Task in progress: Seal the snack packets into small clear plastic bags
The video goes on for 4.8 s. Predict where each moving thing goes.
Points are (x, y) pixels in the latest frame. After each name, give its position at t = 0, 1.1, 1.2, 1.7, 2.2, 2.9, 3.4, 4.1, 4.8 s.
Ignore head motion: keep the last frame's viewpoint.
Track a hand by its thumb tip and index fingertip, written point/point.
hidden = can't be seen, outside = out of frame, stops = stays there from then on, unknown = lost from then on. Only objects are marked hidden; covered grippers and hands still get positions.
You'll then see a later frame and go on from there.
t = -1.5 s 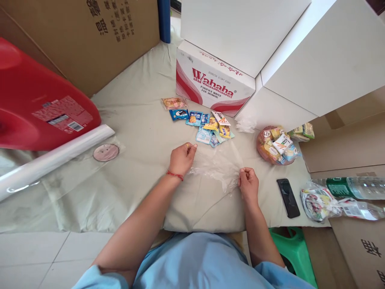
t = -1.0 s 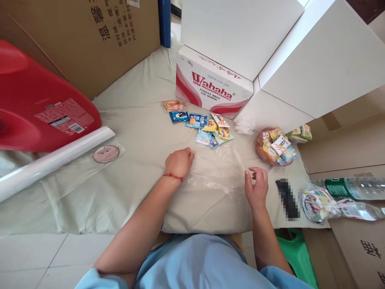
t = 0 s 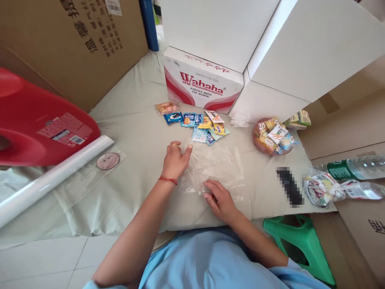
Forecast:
clear plastic film sheet: (215, 173) (215, 170) (216, 177) (205, 186) (204, 181) (208, 183) (209, 185) (207, 185) hidden
white snack packet: (214, 116) (214, 116) (214, 116) (214, 116) (214, 116) (222, 112) (206, 183) (202, 188) (202, 188)
yellow snack packet: (206, 123) (206, 123) (206, 123) (206, 123) (206, 123) (206, 123) (206, 123) (215, 109) (220, 121)
blue cracker packet: (188, 120) (188, 120) (188, 120) (188, 120) (188, 120) (188, 120) (188, 120) (196, 109) (195, 112)
blue cracker packet: (199, 120) (199, 120) (199, 120) (199, 120) (199, 120) (199, 120) (199, 120) (206, 113) (211, 115)
left hand: (189, 146)/(181, 143) (195, 169)/(194, 167) (203, 167)/(202, 158) (199, 169)/(200, 155) (181, 188)/(183, 172) (191, 177)/(193, 163) stops
right hand: (206, 196)/(202, 185) (205, 191)/(199, 182) (200, 218)/(193, 205) (216, 196)/(209, 186) (218, 183)/(214, 174) (230, 109)/(227, 111) (218, 174)/(219, 172) (216, 108)/(216, 105) (223, 125)/(222, 120)

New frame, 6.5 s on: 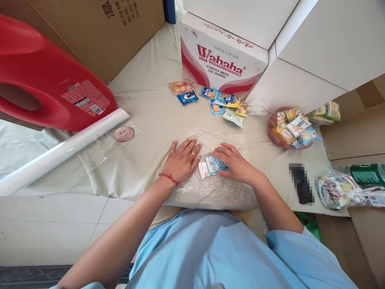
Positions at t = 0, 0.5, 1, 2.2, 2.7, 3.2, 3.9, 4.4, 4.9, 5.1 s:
clear plastic film sheet: (214, 170) (214, 173) (212, 168) (214, 163) (214, 162) (215, 162) (218, 160) (220, 157) (214, 157) (214, 158)
white snack packet: (205, 169) (205, 169) (205, 169) (204, 156) (203, 155) (202, 158) (219, 159) stops
light blue snack packet: (215, 165) (213, 171) (215, 164) (214, 157) (210, 156) (209, 158) (216, 157) (216, 157) (214, 157) (212, 158)
left hand: (200, 156)/(202, 144) (199, 156)/(202, 145) (199, 156)/(202, 145) (198, 154)/(202, 143) (199, 154)/(201, 143) (194, 155)/(199, 141) (167, 176)/(184, 170) (187, 174)/(190, 168) (192, 166)/(189, 168) (191, 170)/(194, 164)
right hand: (219, 172)/(211, 157) (211, 180)/(207, 162) (208, 172)/(206, 153) (215, 164)/(211, 151) (208, 165)/(204, 152) (209, 163)/(204, 154) (228, 209)/(226, 181) (240, 182)/(233, 179) (221, 157)/(223, 150) (219, 158)/(220, 151)

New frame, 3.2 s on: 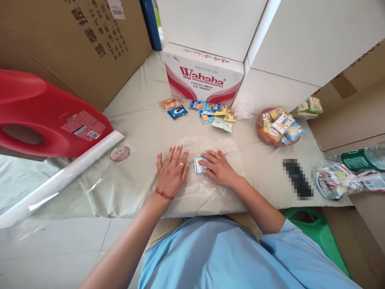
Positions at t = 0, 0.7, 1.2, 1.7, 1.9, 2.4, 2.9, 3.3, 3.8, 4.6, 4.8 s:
clear plastic film sheet: (208, 169) (210, 167) (212, 163) (207, 164) (208, 165) (210, 172) (212, 175) (215, 177) (214, 175) (212, 178) (211, 177)
white snack packet: (197, 166) (214, 165) stops
light blue snack packet: (202, 165) (208, 164) (208, 164) (207, 164) (206, 165) (204, 184) (203, 196) (206, 196) (214, 128) (205, 114) (205, 114)
mint green snack packet: (223, 124) (223, 124) (223, 124) (223, 124) (223, 124) (223, 124) (223, 124) (223, 124) (221, 133) (219, 151) (213, 170)
left hand: (187, 165)/(190, 151) (163, 188)/(180, 181) (182, 184)/(185, 178) (187, 176)/(184, 179) (186, 180)/(189, 173) (185, 174)/(186, 177) (196, 174)/(203, 173) (197, 179)/(200, 176) (181, 185)/(187, 171) (183, 182)/(187, 169) (183, 181)/(186, 168)
right hand: (203, 171)/(197, 162) (225, 213)/(220, 185) (234, 184)/(226, 183) (215, 163)/(216, 156) (213, 164)/(212, 157) (217, 184)/(212, 186) (211, 202)/(204, 203) (220, 200)/(213, 199) (226, 126)/(227, 129) (223, 142)/(224, 146) (216, 159)/(216, 163)

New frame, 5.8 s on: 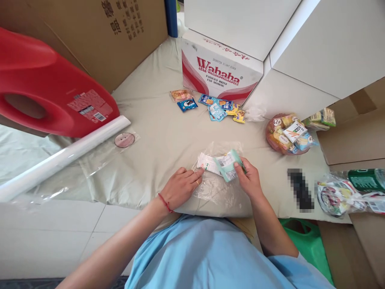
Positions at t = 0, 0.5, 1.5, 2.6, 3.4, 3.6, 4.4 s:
clear plastic film sheet: (217, 175) (216, 169) (215, 171) (213, 170) (212, 167) (212, 166) (214, 157)
white snack packet: (209, 163) (209, 163) (209, 163) (209, 163) (209, 163) (209, 163) (221, 165)
mint green snack packet: (229, 165) (219, 208) (227, 180) (213, 165) (210, 161) (210, 163) (217, 164)
left hand: (196, 179)/(200, 180) (188, 162)/(184, 149) (193, 166)/(194, 152) (191, 165)/(194, 151) (191, 165)/(193, 152) (190, 164)/(190, 151) (180, 161)/(179, 162)
right hand: (234, 164)/(230, 159) (219, 195)/(212, 197) (230, 173)/(224, 174) (203, 178)/(198, 169) (208, 171)/(204, 157) (206, 175)/(205, 159) (239, 178)/(234, 178)

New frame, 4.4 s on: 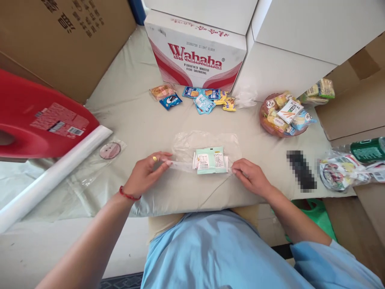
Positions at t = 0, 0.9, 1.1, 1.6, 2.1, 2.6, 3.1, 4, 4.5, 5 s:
clear plastic film sheet: (206, 154) (203, 154) (202, 156) (203, 157) (207, 157) (197, 156) (207, 160) (212, 165) (215, 168) (210, 165)
white snack packet: (211, 163) (211, 163) (212, 165) (214, 165) (213, 166) (210, 164) (208, 161) (213, 165) (213, 167) (204, 166)
left hand: (170, 164)/(171, 164) (209, 180)/(214, 172) (208, 176)/(211, 162) (209, 166)/(212, 157) (209, 167)/(212, 158) (206, 165)/(207, 160) (186, 153)/(170, 146) (212, 180)/(216, 163) stops
right hand: (235, 171)/(230, 171) (209, 148)/(208, 144) (210, 149)/(206, 150) (208, 145)/(209, 136) (210, 144)/(209, 145) (211, 167)/(203, 159) (205, 176)/(197, 174) (229, 179)/(221, 177) (233, 174)/(233, 172) (220, 169)/(226, 170)

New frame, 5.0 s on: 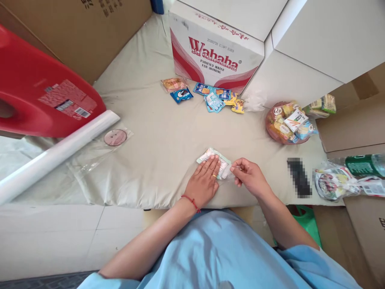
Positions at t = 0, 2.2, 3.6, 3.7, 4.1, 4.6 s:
clear plastic film sheet: (217, 163) (301, 117) (287, 111) (287, 111) (289, 113) (297, 117)
white snack packet: (217, 163) (301, 117) (287, 111) (287, 111) (289, 113) (297, 117)
mint green snack packet: (217, 160) (303, 117) (289, 111) (288, 110) (291, 113) (299, 117)
left hand: (214, 180)/(221, 162) (213, 141)/(210, 139) (212, 143)/(211, 141) (212, 143)/(211, 141) (212, 143)/(211, 141) (197, 138)/(198, 130)
right hand: (228, 168)/(232, 169) (309, 108)/(318, 100) (281, 116)/(290, 108) (282, 117)/(291, 109) (272, 129)/(272, 126) (281, 133)/(275, 129)

